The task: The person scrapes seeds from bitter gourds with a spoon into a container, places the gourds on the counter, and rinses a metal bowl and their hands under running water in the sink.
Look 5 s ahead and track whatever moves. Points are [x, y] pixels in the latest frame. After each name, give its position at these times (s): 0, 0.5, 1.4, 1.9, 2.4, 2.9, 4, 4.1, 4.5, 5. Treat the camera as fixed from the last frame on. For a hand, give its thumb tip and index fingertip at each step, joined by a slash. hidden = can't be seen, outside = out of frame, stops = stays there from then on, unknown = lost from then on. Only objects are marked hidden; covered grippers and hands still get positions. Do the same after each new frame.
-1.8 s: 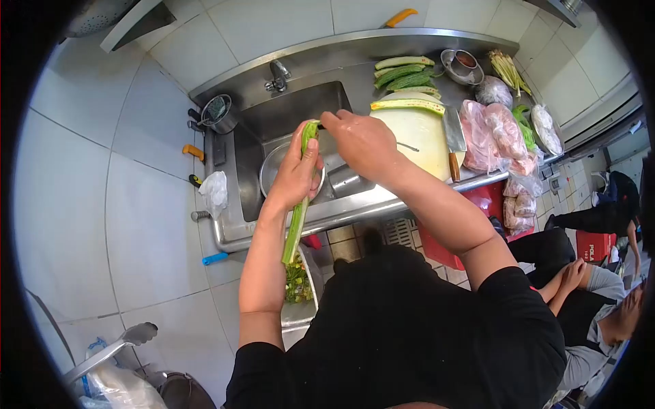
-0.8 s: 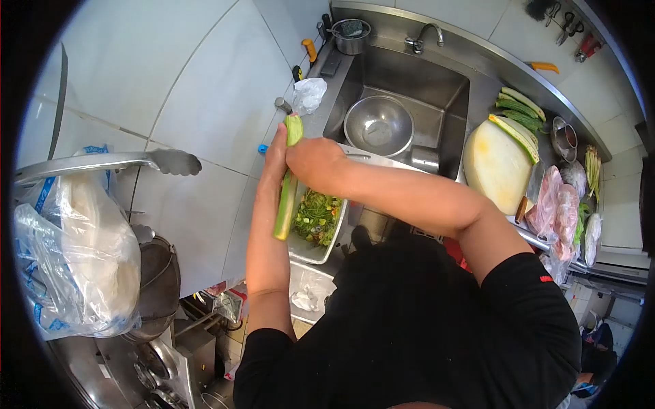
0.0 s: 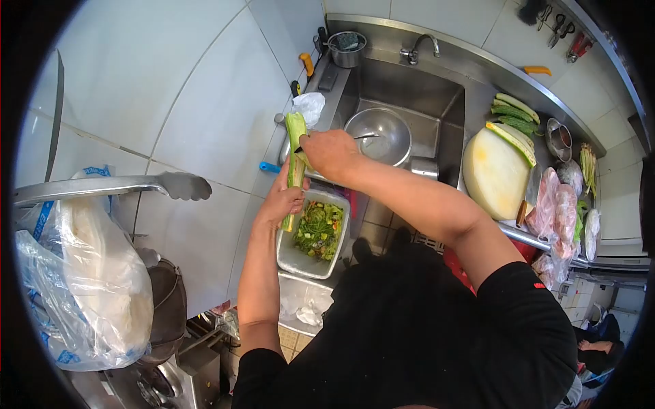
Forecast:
metal spoon: [301, 149] [301, 158] [302, 143] [302, 160] [292, 188] [290, 199] [323, 174] [353, 159] [514, 190] [556, 213]
long bitter gourd half: [296, 169] [288, 168] [293, 164] [296, 156] [299, 160] [289, 171] [289, 162] [321, 150] [500, 185] [551, 201]
left hand: [302, 197]/[296, 152] [295, 199]/[290, 156] [300, 195]/[303, 155] [284, 179]/[295, 168] [282, 177]/[296, 179] [288, 177]/[296, 179] [286, 166]/[295, 168] [320, 164]/[324, 165] [429, 168]/[424, 149] [515, 144]/[516, 131]
right hand: [315, 150]/[314, 147] [317, 162]/[316, 158] [312, 145]/[312, 144] [314, 161]/[316, 155] [305, 194]/[306, 192] [303, 208]/[299, 202] [311, 189]/[328, 185] [339, 165]/[345, 169] [508, 186]/[507, 189] [554, 209]/[552, 210]

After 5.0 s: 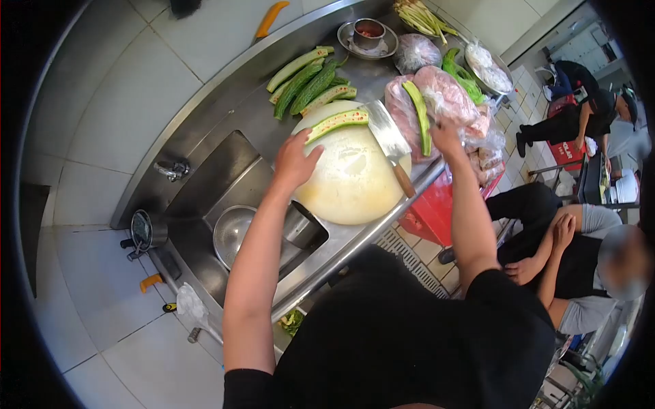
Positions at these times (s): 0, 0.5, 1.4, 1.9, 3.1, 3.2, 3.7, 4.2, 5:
metal spoon: [438, 125] [394, 163] [199, 345] [203, 348] [227, 388] [228, 390] [242, 385] [218, 365] [232, 372]
long bitter gourd half: [334, 123] [287, 167] [209, 342] [217, 346] [234, 375] [238, 384] [248, 387] [243, 380] [235, 379]
left hand: [322, 149]/[311, 129] [291, 169]/[283, 151] [218, 369]/[187, 336] [216, 371]/[196, 340] [192, 374]/[188, 353] [202, 383]/[201, 363] [214, 386]/[217, 367] [249, 393]/[235, 378] [223, 394]/[226, 373]
right hand: [432, 126]/[431, 126] [393, 169]/[389, 167] [218, 344]/[198, 334] [231, 343]/[213, 340] [237, 383]/[233, 377] [239, 387]/[234, 379] [249, 380]/[243, 376] [228, 362]/[225, 357] [239, 377]/[240, 373]

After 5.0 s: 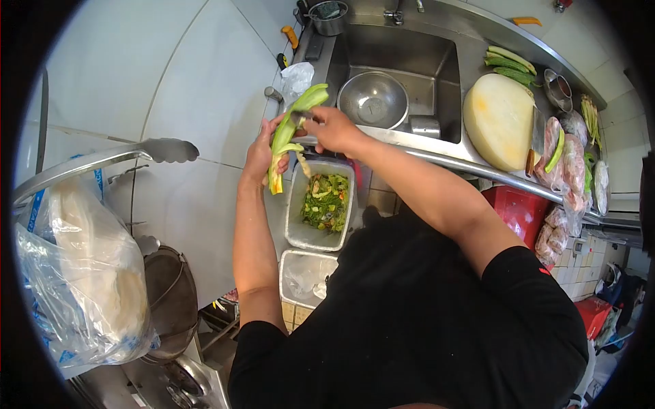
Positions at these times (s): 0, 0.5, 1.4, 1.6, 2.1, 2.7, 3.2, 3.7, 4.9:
metal spoon: [304, 117] [297, 133] [284, 157] [283, 165] [288, 149] [283, 167] [299, 163] [304, 171] [557, 122]
long bitter gourd half: [283, 133] [292, 124] [301, 130] [299, 134] [291, 137] [295, 135] [273, 153] [262, 165] [574, 127]
left hand: [266, 118]/[291, 115] [275, 133]/[292, 130] [276, 143]/[287, 140] [275, 147]/[286, 145] [274, 150]/[285, 139] [280, 144]/[289, 137] [255, 169]/[261, 166] [245, 180]/[240, 172] [303, 129]/[300, 125]
right hand: [304, 125]/[304, 128] [308, 135]/[309, 131] [301, 163]/[300, 159] [302, 170]/[300, 166] [308, 152]/[304, 148] [300, 176]/[295, 171] [296, 170]/[307, 166] [309, 187]/[314, 175] [552, 122]/[556, 128]

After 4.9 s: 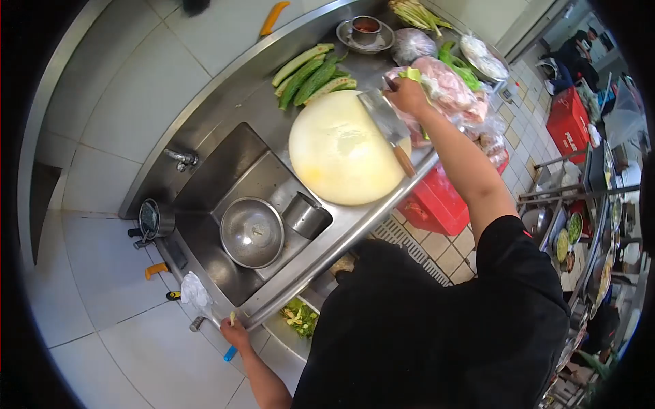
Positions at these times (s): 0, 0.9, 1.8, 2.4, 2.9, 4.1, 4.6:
metal spoon: [391, 84] [324, 71] [235, 365] [241, 406] [252, 365] [236, 366] [248, 397]
long bitter gourd half: [412, 79] [424, 112] stops
bitter gourd half: [330, 88] [306, 88] [270, 393] outside [241, 407] outside [249, 407]
left hand: [237, 322]/[233, 321] [266, 361]/[248, 368] [252, 392]/[239, 369] outside/[240, 408] [245, 404]/[237, 391] outside/[247, 400] [250, 403]/[247, 390]
right hand: [386, 93]/[396, 90] [337, 81]/[325, 65] [243, 358]/[229, 356] [241, 399]/[235, 398] [253, 398]/[250, 396] [251, 396]/[249, 394] [250, 390]/[247, 389]

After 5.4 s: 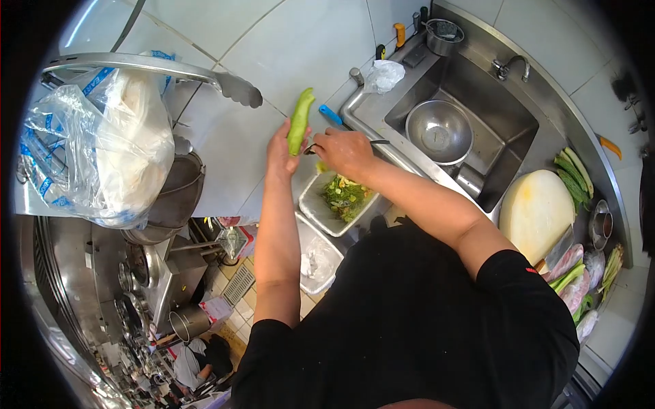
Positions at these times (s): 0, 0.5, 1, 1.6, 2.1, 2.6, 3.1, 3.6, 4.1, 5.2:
metal spoon: [311, 149] [342, 129] [531, 184] [584, 237] [575, 205] [571, 170] [405, 105] [314, 130] [302, 116] hidden
bitter gourd half: [300, 122] [289, 113] [542, 165] [591, 267] [586, 271] [580, 275] [574, 279] stops
curved bitter gourd half: hidden hidden [573, 202] [573, 202] [570, 195] [552, 166] [359, 151] [292, 164] [285, 144] [292, 164]
left hand: [288, 120]/[301, 120] [276, 124]/[290, 114] [448, 136]/[446, 116] [424, 97]/[416, 95] [393, 107]/[387, 108] [500, 113]/[494, 103] [346, 127]/[370, 121] [276, 159]/[281, 137] [286, 149]/[273, 128] [262, 136]/[285, 129]
right hand: [324, 148]/[322, 143] [327, 146]/[343, 130] [524, 182]/[524, 180] [583, 240]/[585, 241] [572, 214]/[578, 208] [572, 181]/[573, 156] [435, 121]/[414, 98] [336, 134]/[323, 116] [328, 117]/[316, 102] [309, 152]/[299, 148]

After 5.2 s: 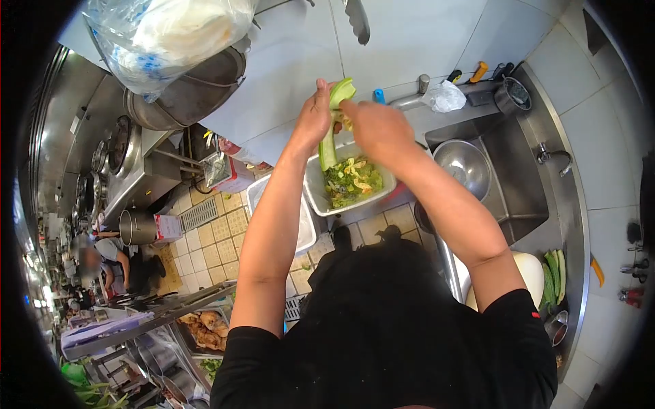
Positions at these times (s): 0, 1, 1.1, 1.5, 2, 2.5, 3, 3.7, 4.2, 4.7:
metal spoon: hidden [358, 97] [359, 108] [339, 121] [335, 135] [335, 141] [402, 149] [511, 372] [551, 290] hidden
curved bitter gourd half: [331, 123] [330, 121] [330, 123] [336, 109] [343, 120] [341, 101] [369, 135] [512, 366] hidden hidden
left hand: [325, 78]/[346, 87] [317, 126]/[335, 125] [314, 132]/[330, 134] [321, 114]/[335, 126] [333, 122]/[343, 131] [328, 103]/[338, 110] [352, 140]/[370, 150] [364, 156]/[366, 144] [335, 177]/[331, 169] [291, 247]/[286, 242]
right hand: [362, 119]/[353, 111] [367, 105]/[362, 103] [375, 108]/[372, 101] [347, 121]/[347, 118] [350, 139]/[347, 135] [346, 142]/[350, 137] [390, 151]/[391, 152] [510, 370]/[510, 374] [548, 291]/[552, 289] [545, 286]/[556, 274]

